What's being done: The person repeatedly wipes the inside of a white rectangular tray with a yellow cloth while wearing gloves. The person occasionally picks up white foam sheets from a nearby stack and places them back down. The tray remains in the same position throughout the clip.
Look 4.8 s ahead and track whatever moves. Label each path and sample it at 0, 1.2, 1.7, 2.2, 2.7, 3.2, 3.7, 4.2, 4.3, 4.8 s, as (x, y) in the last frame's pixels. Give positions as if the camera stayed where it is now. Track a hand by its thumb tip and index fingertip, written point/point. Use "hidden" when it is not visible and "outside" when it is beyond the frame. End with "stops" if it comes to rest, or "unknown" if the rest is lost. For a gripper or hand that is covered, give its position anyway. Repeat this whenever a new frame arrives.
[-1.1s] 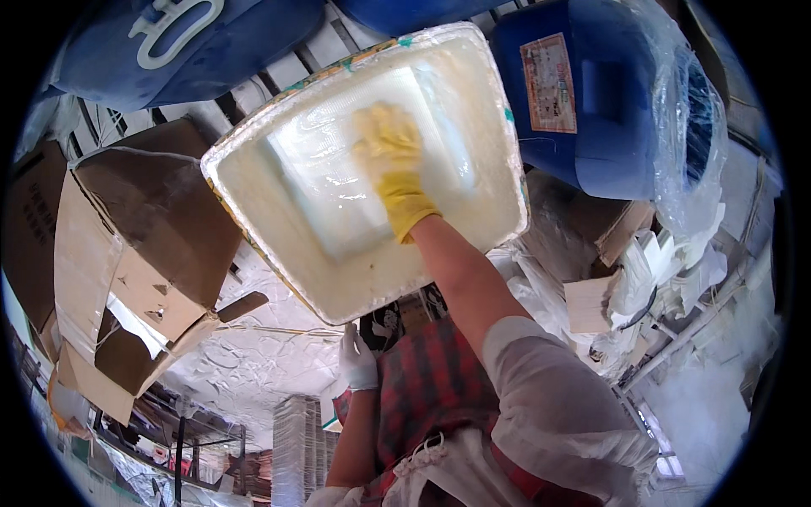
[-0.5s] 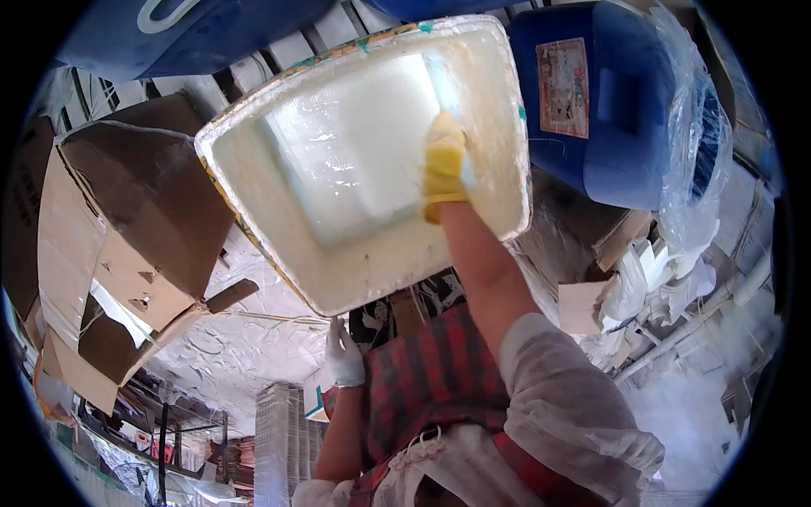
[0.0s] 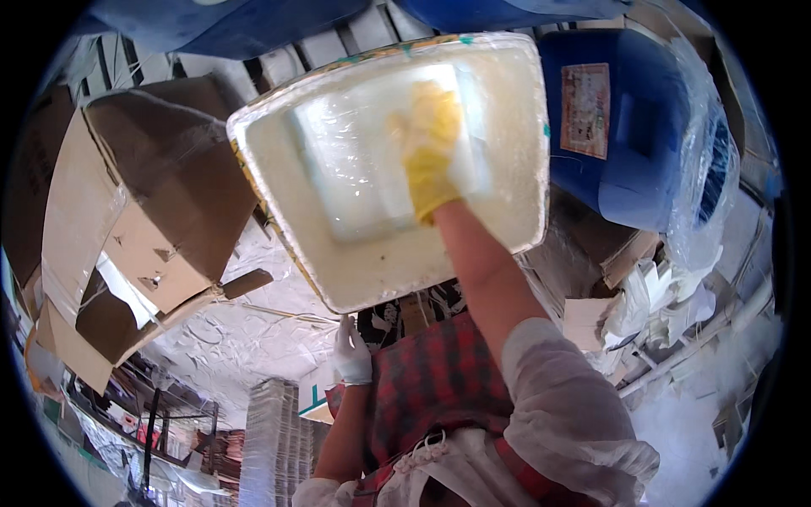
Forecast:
yellow cloth: (418, 122) (387, 161) (490, 161) (447, 139) (337, 157) (390, 174) (427, 153) (461, 183) (464, 189) (465, 192)
left hand: (351, 329)/(344, 315) (370, 327)/(364, 314) (376, 326)/(369, 311) (373, 328)/(365, 313) (370, 329)/(362, 315) (372, 325)/(361, 310) (187, 272)/(136, 245) unknown
right hand: (397, 116)/(415, 89) (420, 155)/(410, 139) (490, 184)/(487, 167) (449, 151)/(445, 140) (357, 147)/(355, 135) (383, 165)/(379, 154) (408, 149)/(394, 142) (451, 180)/(433, 166) (454, 187)/(437, 175) (455, 190)/(438, 178)

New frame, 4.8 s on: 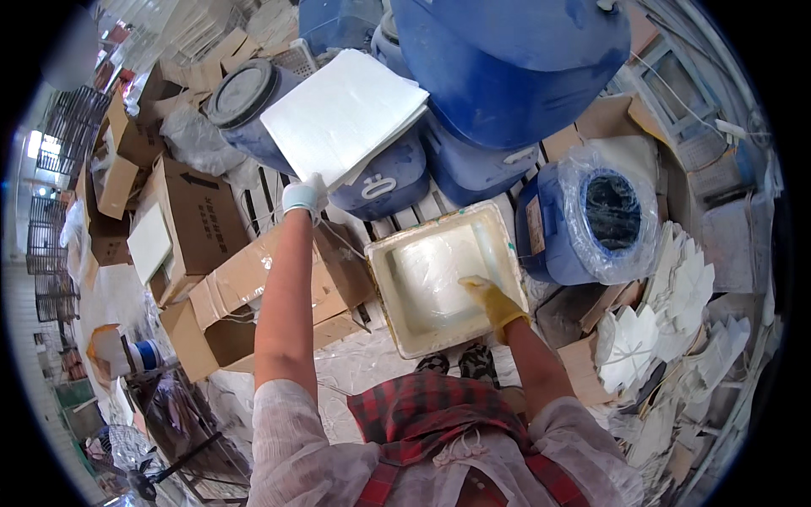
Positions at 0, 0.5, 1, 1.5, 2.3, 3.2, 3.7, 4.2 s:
white foam sheet: (342, 115) (342, 112) (333, 113) (340, 108) (341, 91) (383, 291) (452, 303) (443, 279)
left hand: (316, 172)/(319, 183) (300, 157)/(306, 161) (296, 176)/(294, 175) (285, 150)/(293, 150) (287, 117)/(295, 114) (335, 356)/(321, 330) (431, 334)/(425, 323) (425, 313)/(423, 316)
right hand: (467, 286)/(460, 283) (471, 295)/(465, 291) (466, 292)/(462, 288) (469, 294)/(464, 291) (467, 294)/(463, 289) (463, 245)/(441, 255) (487, 270)/(489, 278) (475, 244)/(478, 250)

